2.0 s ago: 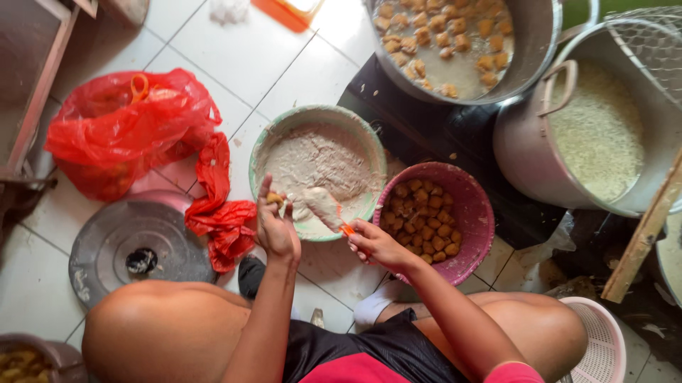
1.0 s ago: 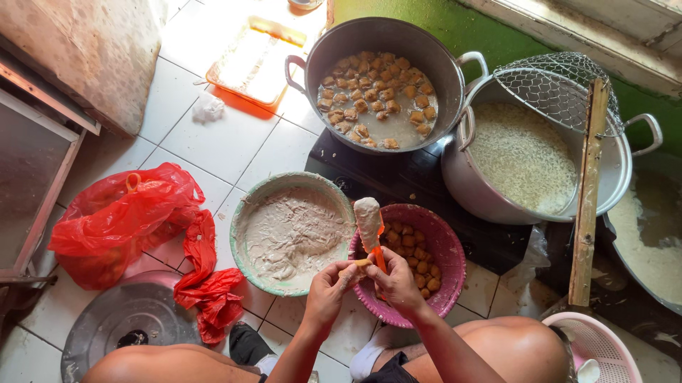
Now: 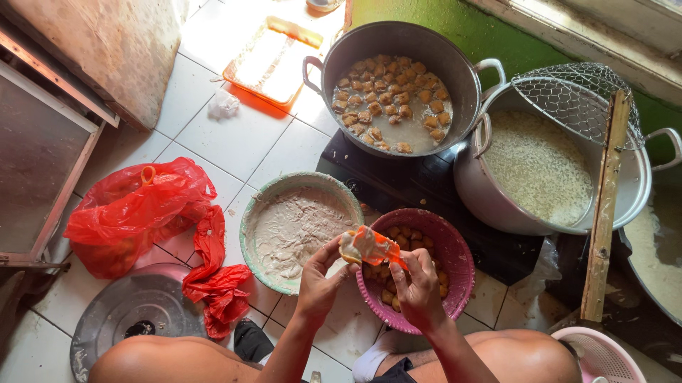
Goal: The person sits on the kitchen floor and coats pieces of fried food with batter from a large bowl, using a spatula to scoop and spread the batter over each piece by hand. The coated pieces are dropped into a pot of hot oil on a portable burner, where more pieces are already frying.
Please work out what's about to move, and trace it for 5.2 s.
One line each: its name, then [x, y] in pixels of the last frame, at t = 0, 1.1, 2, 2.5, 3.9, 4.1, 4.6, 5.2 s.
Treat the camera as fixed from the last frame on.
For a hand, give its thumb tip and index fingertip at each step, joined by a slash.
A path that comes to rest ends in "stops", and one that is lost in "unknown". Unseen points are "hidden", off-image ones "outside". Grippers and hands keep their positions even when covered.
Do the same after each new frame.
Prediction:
orange spatula: [382, 250] [450, 223] [415, 252] [322, 256] [369, 243] [367, 243] [350, 253] [365, 255]
fried tofu piece: hidden hidden [390, 259] [322, 302] [355, 268] [353, 271] [324, 249] [322, 245]
left hand: [355, 265]/[348, 237] [316, 208]/[310, 198] [332, 275]/[340, 267] [311, 286]/[317, 287] [349, 272]/[343, 258] [352, 274]/[358, 268] [328, 249]/[328, 239] [328, 253]/[309, 221]
right hand: [393, 263]/[392, 254] [428, 230]/[433, 244] [389, 253]/[394, 260] [326, 276]/[328, 264] [366, 266]/[361, 262] [365, 265]/[358, 264] [368, 263]/[363, 269] [378, 266]/[382, 258]

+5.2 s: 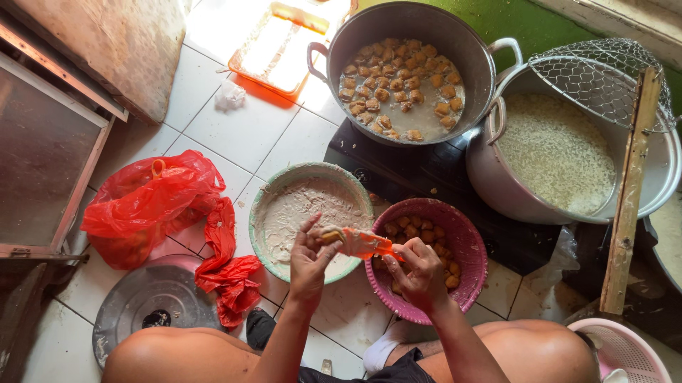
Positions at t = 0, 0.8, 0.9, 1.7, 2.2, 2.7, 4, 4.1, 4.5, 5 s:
orange spatula: [374, 246] [406, 228] [419, 224] [468, 247] [431, 227] [431, 230] [322, 270] [333, 261] [365, 240] [359, 248]
fried tofu piece: [330, 236] [340, 268] [341, 253] hidden hidden hidden hidden hidden hidden hidden
fried tofu piece: hidden hidden hidden hidden hidden hidden [276, 268] [295, 267] [351, 264] [352, 270]
left hand: [337, 244]/[317, 212] [347, 263]/[333, 249] [353, 251]/[336, 241] [372, 286]/[383, 309] [349, 283]/[366, 301] [368, 307]/[375, 301] [272, 257]/[270, 252] [283, 253]/[288, 246] [354, 258]/[360, 251] [344, 260]/[357, 267]
right hand: [387, 257]/[391, 249] [415, 245]/[394, 253] [425, 240]/[403, 246] [441, 248]/[451, 266] [426, 238]/[428, 236] [421, 239]/[428, 237] [335, 275]/[330, 274] [346, 275]/[346, 275] [360, 271]/[361, 262] [348, 287]/[354, 270]

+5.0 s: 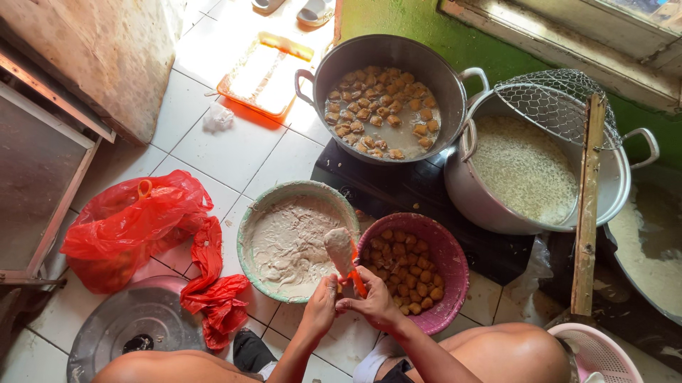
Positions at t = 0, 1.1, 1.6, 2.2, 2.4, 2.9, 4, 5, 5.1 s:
orange spatula: [346, 263] [356, 253] [343, 261] [352, 265] [380, 243] [435, 221] [414, 238] [305, 284] [315, 271]
fried tofu piece: [340, 285] [332, 289] [320, 262] [306, 258] [312, 266] hidden hidden hidden hidden
fried tofu piece: hidden hidden hidden hidden hidden hidden [386, 255] [346, 316] [341, 303]
left hand: [332, 276]/[345, 282] [340, 285]/[340, 285] [325, 267]/[322, 248] [314, 267]/[308, 248] [318, 277]/[313, 266] [312, 197]/[326, 185] [337, 279]/[345, 272] [345, 305]/[347, 304] [343, 296]/[343, 293]
right hand: [336, 301]/[342, 285] [351, 284]/[351, 283] [358, 276]/[354, 277] [369, 275]/[372, 266] [390, 258]/[386, 256] [428, 242]/[416, 239] [388, 257]/[390, 253] [321, 289]/[317, 289] [326, 280]/[326, 286]

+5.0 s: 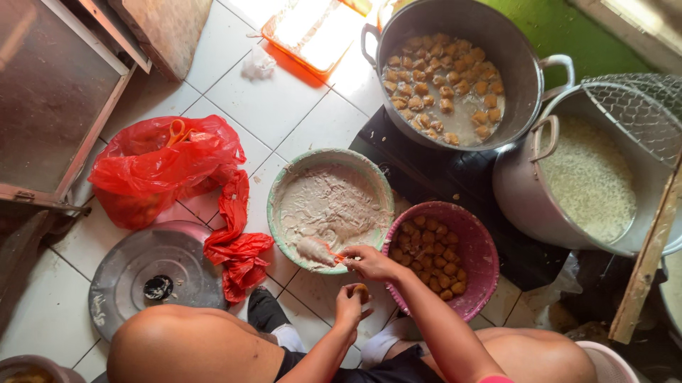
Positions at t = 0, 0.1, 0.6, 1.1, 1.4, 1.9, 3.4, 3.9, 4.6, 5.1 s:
orange spatula: [326, 254] [339, 244] [384, 230] [389, 226] [376, 235] [395, 237] [503, 221] [464, 252] [436, 233] [344, 230]
fried tofu piece: [360, 292] [359, 279] [374, 260] [366, 240] [354, 223] [360, 233] hidden hidden hidden hidden
fried tofu piece: hidden hidden hidden hidden hidden hidden hidden hidden [411, 228] [312, 254]
left hand: [361, 281]/[363, 280] [361, 272]/[361, 269] [369, 260]/[376, 263] [358, 240]/[362, 244] [357, 231]/[359, 221] [368, 245]/[367, 223] [358, 201]/[354, 179] [339, 265]/[338, 255] [358, 267]/[360, 257] [302, 248]/[310, 251]
right hand: [341, 262]/[336, 261] [349, 255]/[348, 260] [376, 267]/[378, 259] [385, 254]/[380, 256] [394, 254]/[383, 257] [407, 252]/[410, 243] [482, 226]/[477, 230] [440, 250]/[446, 261] [411, 228]/[413, 232] [350, 247]/[348, 238]

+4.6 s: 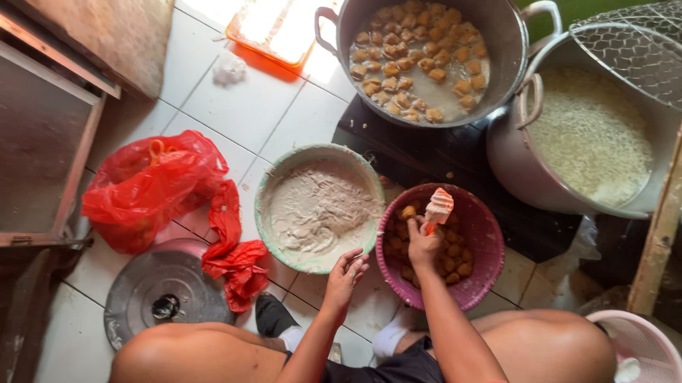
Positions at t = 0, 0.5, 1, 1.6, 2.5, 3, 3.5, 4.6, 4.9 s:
orange spatula: [436, 215] [340, 224] [324, 265] [370, 223] [364, 232] [375, 232] [365, 234] [461, 226] [439, 218]
fried tofu piece: [409, 213] [312, 254] [294, 255] [344, 244] [336, 233] [316, 222] [325, 236] hidden hidden
left hand: [359, 261]/[361, 249] [301, 249]/[310, 251] [282, 256]/[277, 260] [333, 245]/[338, 247] [343, 247]/[311, 211] [318, 228]/[310, 211] [334, 245]/[300, 212] [339, 251]/[319, 230] [345, 282]/[330, 262]
right hand: [409, 213]/[411, 217] [349, 241]/[346, 233] [334, 270]/[327, 266] [372, 249]/[368, 251] [381, 250]/[383, 237] [390, 247]/[390, 239] [385, 248]/[370, 262] [430, 230]/[444, 241] [422, 221]/[432, 230]

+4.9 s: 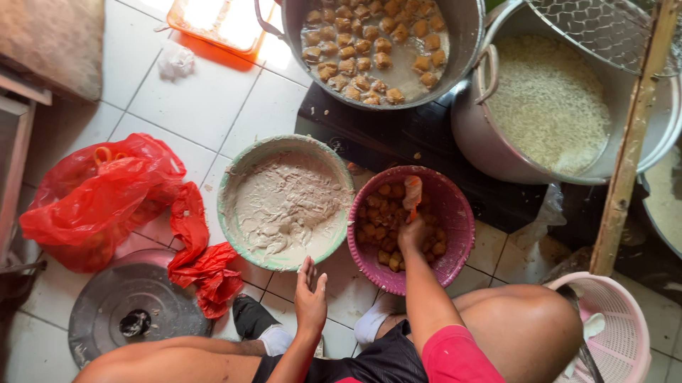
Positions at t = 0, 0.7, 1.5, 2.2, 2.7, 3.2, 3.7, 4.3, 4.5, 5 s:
orange spatula: [412, 200] [391, 203] [360, 188] [323, 220] [331, 224] [326, 238] [384, 198] [427, 193] [414, 213] [407, 190]
fried tofu piece: hidden [356, 223] [332, 232] [319, 233] [302, 221] [271, 217] [319, 241] hidden hidden hidden
left hand: [324, 274]/[307, 256] [343, 218]/[351, 214] [324, 244]/[310, 239] [321, 235]/[321, 219] [315, 237]/[302, 212] [272, 220]/[267, 216] [324, 234]/[326, 234] [316, 207]/[327, 201] [323, 247]/[326, 246] [320, 263]/[321, 258]
right hand: [396, 205]/[407, 212] [366, 235]/[366, 222] [339, 232]/[343, 229] [342, 234]/[338, 246] [349, 235]/[353, 235] [348, 247]/[352, 248] [393, 212]/[374, 227] [401, 201]/[399, 203] [388, 220]/[392, 215] [383, 194]/[386, 194]

